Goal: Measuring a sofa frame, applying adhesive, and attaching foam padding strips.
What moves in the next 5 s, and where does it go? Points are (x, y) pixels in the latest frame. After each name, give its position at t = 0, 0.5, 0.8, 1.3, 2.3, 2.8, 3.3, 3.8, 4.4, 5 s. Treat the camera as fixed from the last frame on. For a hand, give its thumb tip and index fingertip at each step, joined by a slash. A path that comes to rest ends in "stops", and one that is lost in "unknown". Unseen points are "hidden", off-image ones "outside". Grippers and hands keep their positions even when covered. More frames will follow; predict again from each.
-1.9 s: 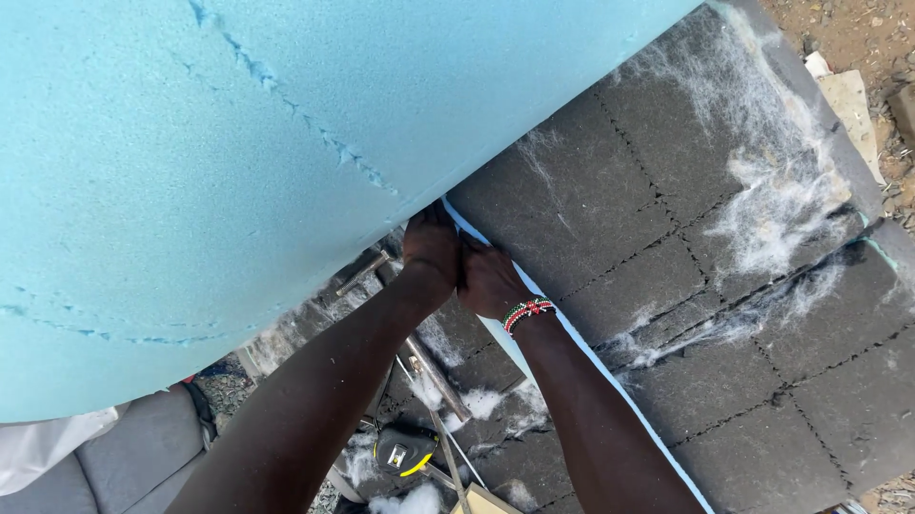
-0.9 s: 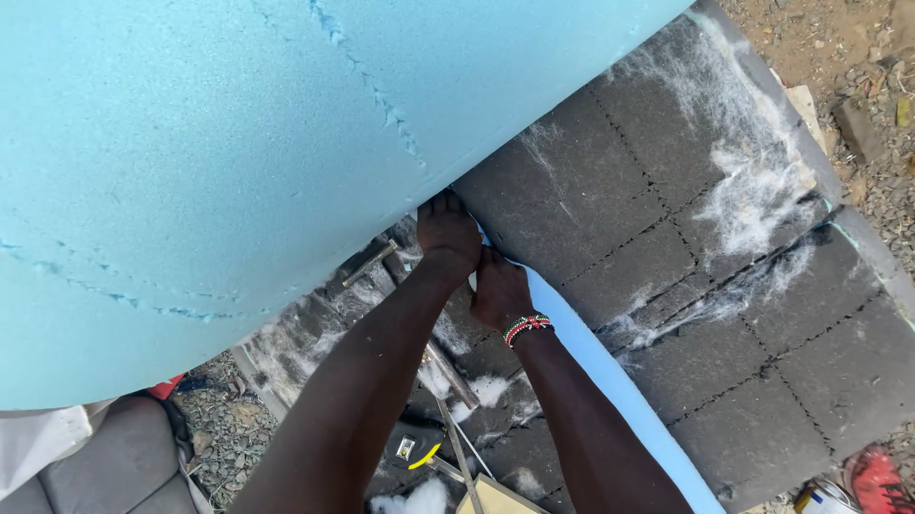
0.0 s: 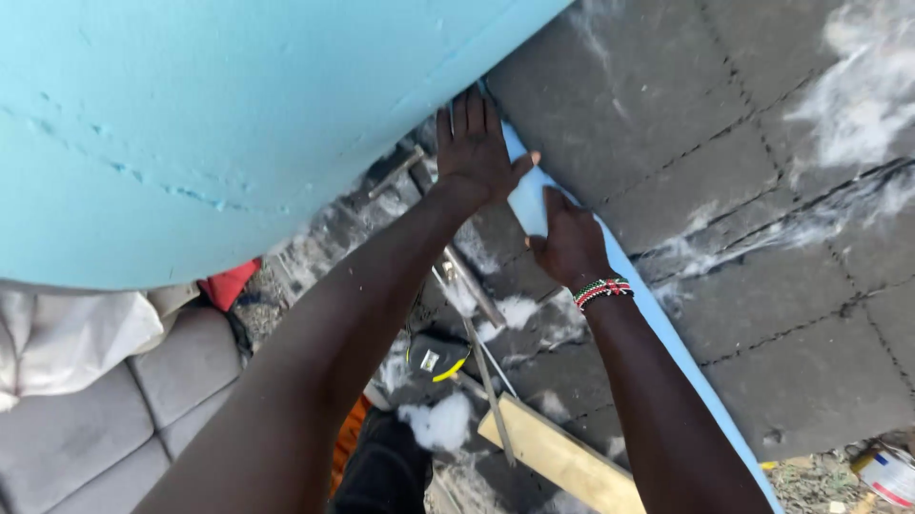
long light-blue foam strip: (665, 331) (655, 347) (675, 350) (688, 380) (615, 312) (616, 325) (613, 318) (629, 329) (658, 331) (658, 331)
left hand: (541, 149)/(488, 86) (539, 181)/(493, 109) (565, 200)/(501, 125) (563, 209)/(502, 128) (613, 300)/(634, 289) (626, 313)/(644, 309) (620, 364)/(658, 338) outside outside outside
right hand: (530, 233)/(549, 190) (546, 258)/(572, 217) (548, 250)/(564, 219) (575, 286)/(584, 256) (689, 403)/(700, 358) (672, 410)/(686, 376) (659, 402)/(675, 370) outside/(755, 486) outside unknown

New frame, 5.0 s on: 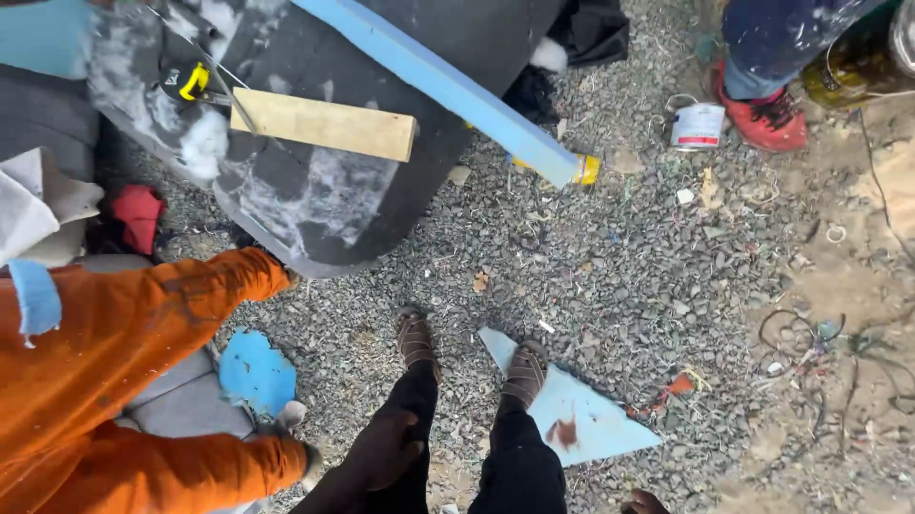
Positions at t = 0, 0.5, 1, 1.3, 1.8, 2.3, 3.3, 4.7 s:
long light-blue foam strip: (407, 61) (407, 61) (407, 61) (407, 61) (375, 62) (395, 71) (408, 95) (381, 74)
left hand: (418, 443)/(412, 416) (404, 444)/(396, 421) (366, 389)/(363, 370) (330, 216)/(326, 194) outside outside (343, 20)/(345, 7) outside

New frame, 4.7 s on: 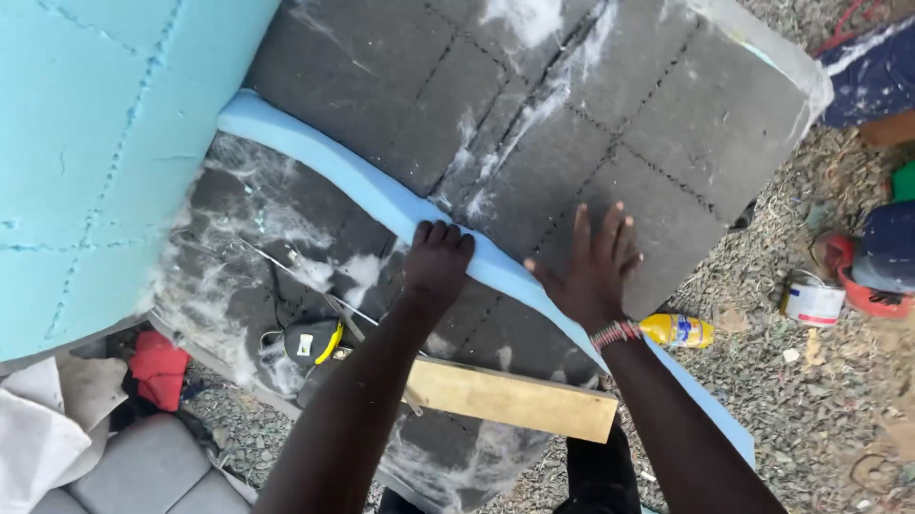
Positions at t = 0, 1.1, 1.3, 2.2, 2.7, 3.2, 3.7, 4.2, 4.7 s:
long light-blue foam strip: (500, 271) (513, 247) (510, 237) (501, 256) (505, 258) (512, 263) (500, 260) (493, 268) (488, 260)
left hand: (463, 254)/(466, 241) (431, 229)/(423, 151) (377, 189)/(286, 153) (282, 139)/(248, 110) (277, 142)/(256, 108) (271, 126)/(244, 93) (318, 123)/(263, 77) (320, 134)/(274, 108) (326, 131)/(286, 114)
right hand: (532, 264)/(586, 209) (430, 218)/(441, 171) (434, 221)/(444, 178) (329, 179)/(336, 121) (326, 178)/(333, 120) (327, 176)/(335, 119) (319, 178)/(333, 121) (325, 162)/(335, 122) (324, 160)/(334, 127)

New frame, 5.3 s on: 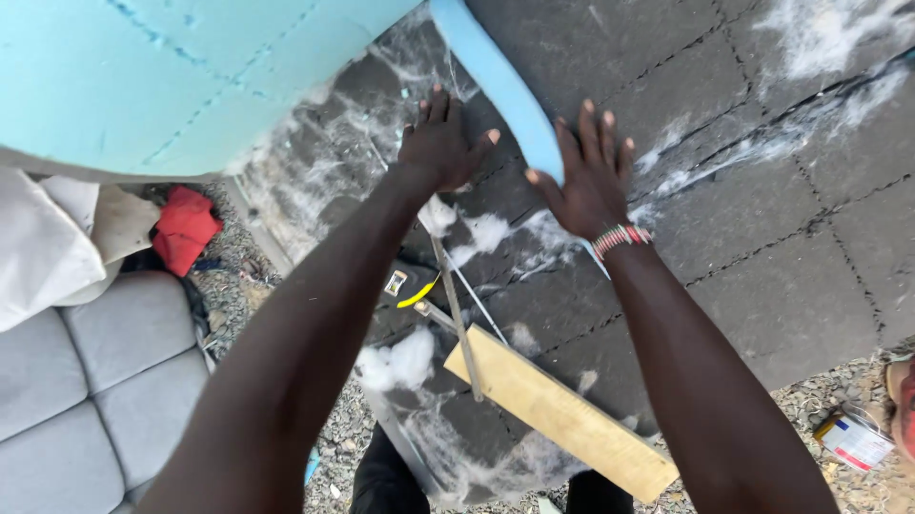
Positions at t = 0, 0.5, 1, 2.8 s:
long light-blue foam strip: (618, 286) (640, 294) (636, 284) (688, 292)
left hand: (496, 134)/(450, 95) (512, 424)/(473, 359) (528, 433)/(467, 366) (473, 348)/(490, 347)
right hand: (533, 172)/(561, 123) (639, 309)/(691, 278) (632, 303)/(688, 272) (660, 314)/(720, 309)

